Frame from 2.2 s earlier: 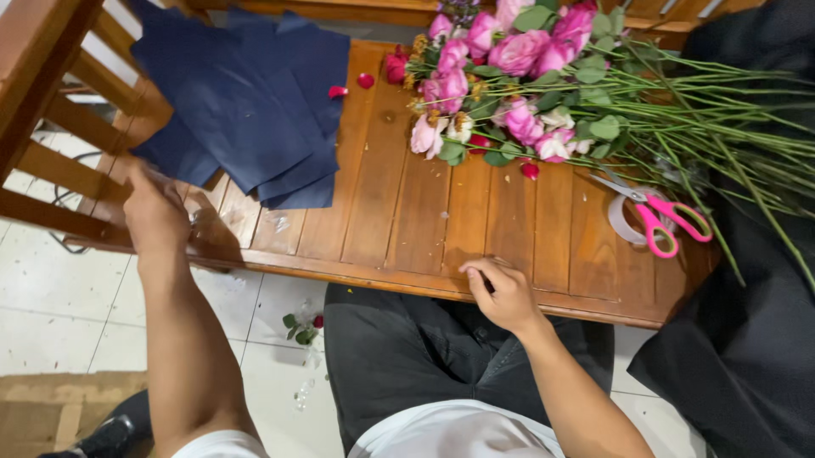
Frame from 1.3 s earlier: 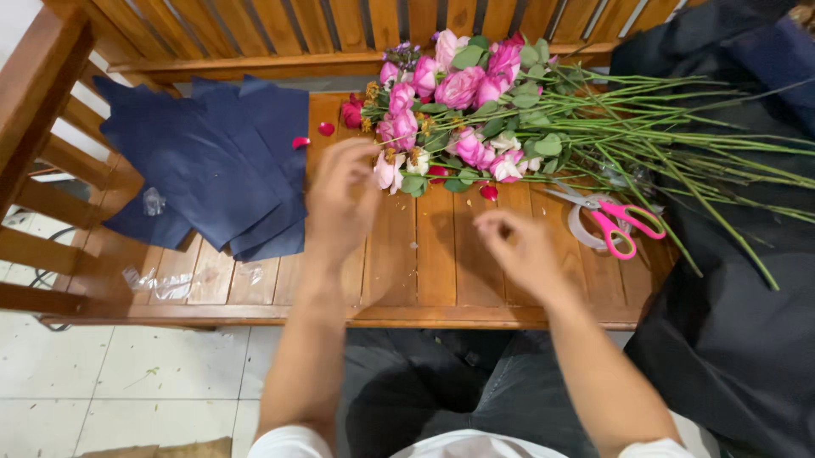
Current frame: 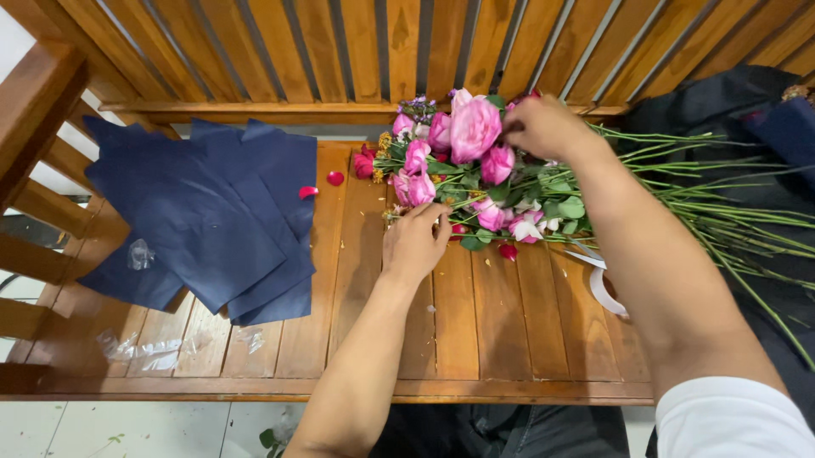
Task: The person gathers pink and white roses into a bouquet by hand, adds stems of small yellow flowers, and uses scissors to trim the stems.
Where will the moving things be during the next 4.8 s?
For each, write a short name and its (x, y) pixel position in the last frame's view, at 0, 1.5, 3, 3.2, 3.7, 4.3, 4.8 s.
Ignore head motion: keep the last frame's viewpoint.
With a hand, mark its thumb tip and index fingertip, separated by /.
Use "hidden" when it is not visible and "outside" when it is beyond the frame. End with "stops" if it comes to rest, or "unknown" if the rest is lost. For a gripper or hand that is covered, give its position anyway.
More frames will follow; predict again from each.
bunch of pink roses: (481, 130) (414, 199) (403, 192) stops
long-stemmed pink rose: hidden (496, 155) (484, 157) (484, 157) (509, 116) (495, 143) (494, 129)
long-stemmed red rose: hidden (534, 109) (534, 109) (534, 109) (577, 83) (566, 108) (548, 122)
left hand: (445, 220)/(451, 216) (410, 191)/(414, 192) (401, 190)/(405, 189) (399, 189)/(406, 189) (396, 189)/(404, 186) (399, 197)/(405, 188) (400, 191)/(414, 197)
right hand: (508, 146)/(500, 141) (441, 215)/(435, 191) (514, 174)/(510, 172) (514, 172)/(513, 167) (534, 129)/(537, 130) (527, 158)/(522, 154) (522, 146)/(508, 127)

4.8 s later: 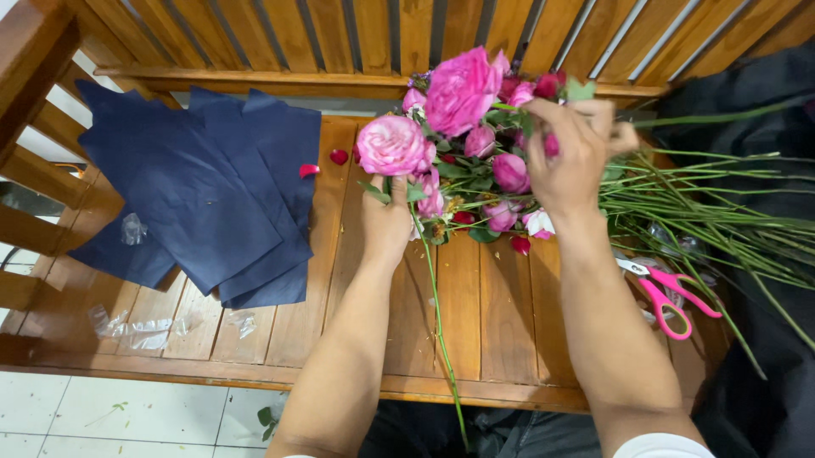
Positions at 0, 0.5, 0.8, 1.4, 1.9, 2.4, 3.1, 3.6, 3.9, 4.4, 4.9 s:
bunch of pink roses: (397, 173) (386, 169) (385, 169) (388, 170) (396, 173) (413, 177) (435, 184) (434, 181) (446, 179) (495, 185) (496, 178)
long-stemmed pink rose: (509, 104) (636, 110) (627, 150) (441, 177) (445, 182) (484, 184) (484, 197) (485, 195) (505, 185) hidden hidden
left hand: (401, 173)/(416, 180) (391, 169)/(399, 175) (389, 168)/(398, 175) (389, 165)/(403, 174) (406, 169)/(412, 172) (427, 169)/(431, 171) (444, 185)/(445, 188) (441, 186)/(443, 185) (474, 220)/(450, 166) (500, 247)/(495, 243) (492, 233)/(501, 239)
right hand: (541, 126)/(526, 103) (776, 137)/(781, 117) outside/(778, 113) (432, 202)/(437, 191) (439, 204)/(440, 205) (477, 206)/(466, 223) (454, 236)/(460, 238) (451, 237)/(459, 240) (461, 230)/(471, 230) (477, 220)/(487, 216) (482, 208)/(496, 202)

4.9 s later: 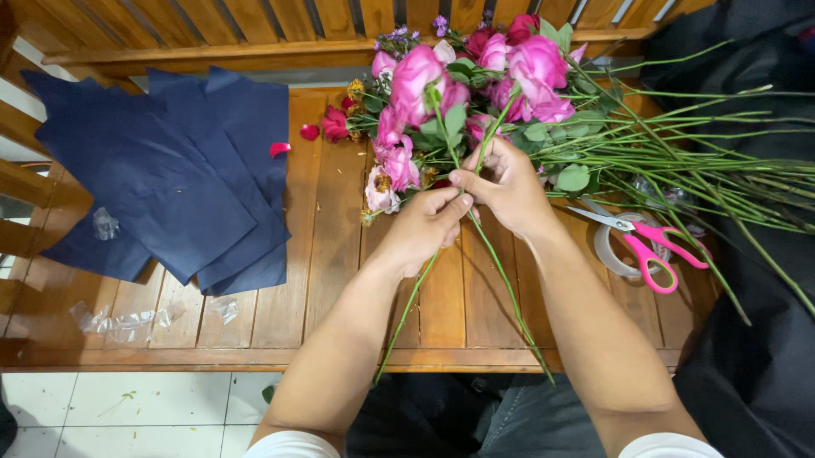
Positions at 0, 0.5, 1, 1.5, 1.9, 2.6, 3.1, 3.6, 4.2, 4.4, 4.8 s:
left hand: (467, 198)/(476, 204) (473, 199)/(485, 202) (476, 197)/(496, 205) (459, 191)/(475, 209) (460, 190)/(482, 190) (468, 199)/(486, 194) (464, 193)/(484, 188) (459, 189)/(482, 187) (464, 190)/(480, 206) (466, 196)/(458, 197) (469, 192)/(457, 190)
right hand: (455, 173)/(469, 166) (460, 168)/(459, 158) (457, 169)/(452, 159) (471, 162)/(453, 147) (467, 168)/(462, 160) (464, 173)/(462, 168) (464, 175)/(463, 172) (462, 174)/(461, 170) (453, 178)/(457, 170) (452, 174)/(454, 164) (455, 166)/(454, 156)

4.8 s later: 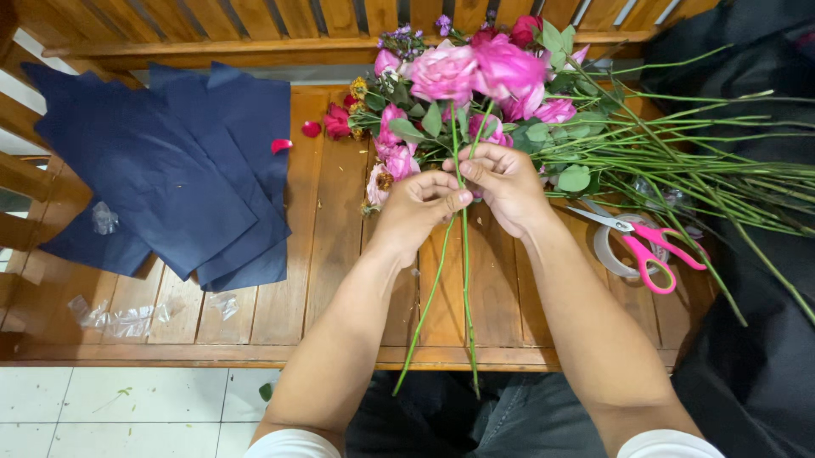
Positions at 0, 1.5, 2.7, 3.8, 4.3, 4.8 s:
bunch of pink roses: (469, 130) (471, 134) (440, 142) (392, 123) (408, 122) (404, 122)
long-stemmed red rose: (546, 43) (546, 43) (546, 43) (566, 49) (755, 80) (585, 97)
left hand: (470, 190)/(458, 188) (504, 222)/(509, 251) (481, 205)/(496, 247) (430, 184)/(461, 225) (443, 184)/(473, 232) (443, 190)/(473, 226)
right hand: (457, 163)/(456, 154) (456, 179)/(457, 149) (474, 166)/(446, 157) (617, 98)/(613, 85) outside unknown

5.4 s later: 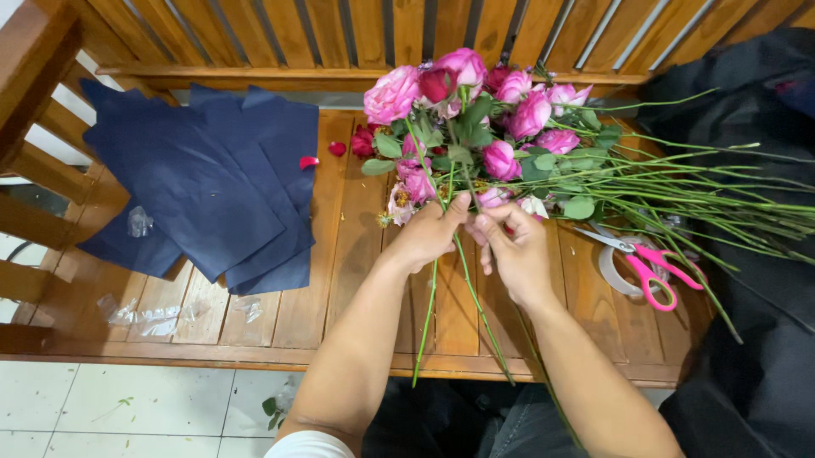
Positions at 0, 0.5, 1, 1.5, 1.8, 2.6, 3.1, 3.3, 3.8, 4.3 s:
bunch of pink roses: (433, 146) (444, 146) (451, 149) (450, 146) (451, 146) (478, 144) (481, 149) (478, 146) (455, 146) (451, 143)
left hand: (473, 192)/(468, 223) (479, 193)/(484, 220) (478, 192)/(481, 222) (472, 202)/(476, 234) (471, 207)/(468, 239) (485, 216)/(479, 239) (484, 216)/(476, 241) (482, 212)/(476, 239) (471, 194)/(482, 221) (469, 203)/(475, 227)
right hand: (482, 218)/(480, 218) (468, 236)/(470, 237) (460, 236)/(465, 243) (448, 241)/(460, 240) (445, 241)/(457, 240) (470, 200)/(466, 199) (470, 202)/(468, 200) (479, 197)/(476, 190) (455, 246)/(447, 235) (458, 244)/(453, 243)

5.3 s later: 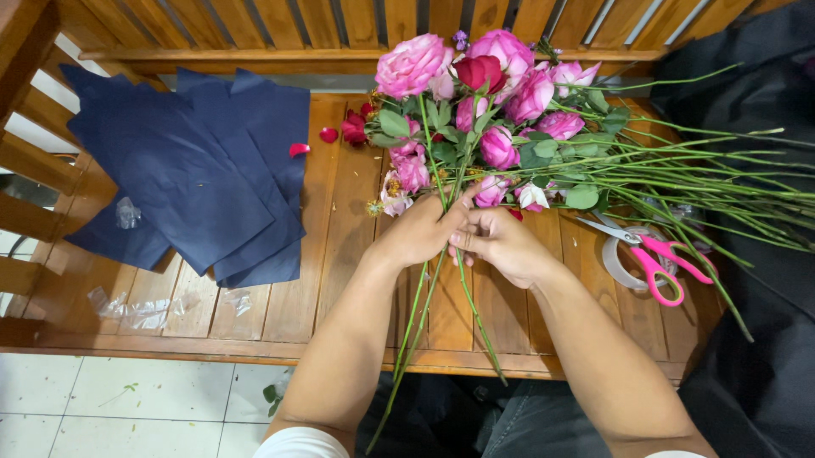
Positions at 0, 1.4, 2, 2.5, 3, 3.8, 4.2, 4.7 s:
long-stemmed pink rose: (532, 97) (532, 97) (543, 103) (634, 33) (626, 45) (464, 116) (474, 112) (480, 116)
left hand: (470, 212)/(489, 203) (460, 194)/(479, 208) (461, 205)/(481, 233) (463, 206)/(481, 237) (462, 212)/(482, 243) (451, 192)/(479, 203) (454, 196)/(464, 232) (469, 195)/(482, 225)
right hand: (447, 237)/(445, 240) (446, 239)/(458, 248) (656, 131)/(638, 118) (737, 67)/(718, 60) (633, 84)/(650, 67) (455, 230)/(457, 225) (443, 230)/(448, 228) (452, 231)/(455, 229)

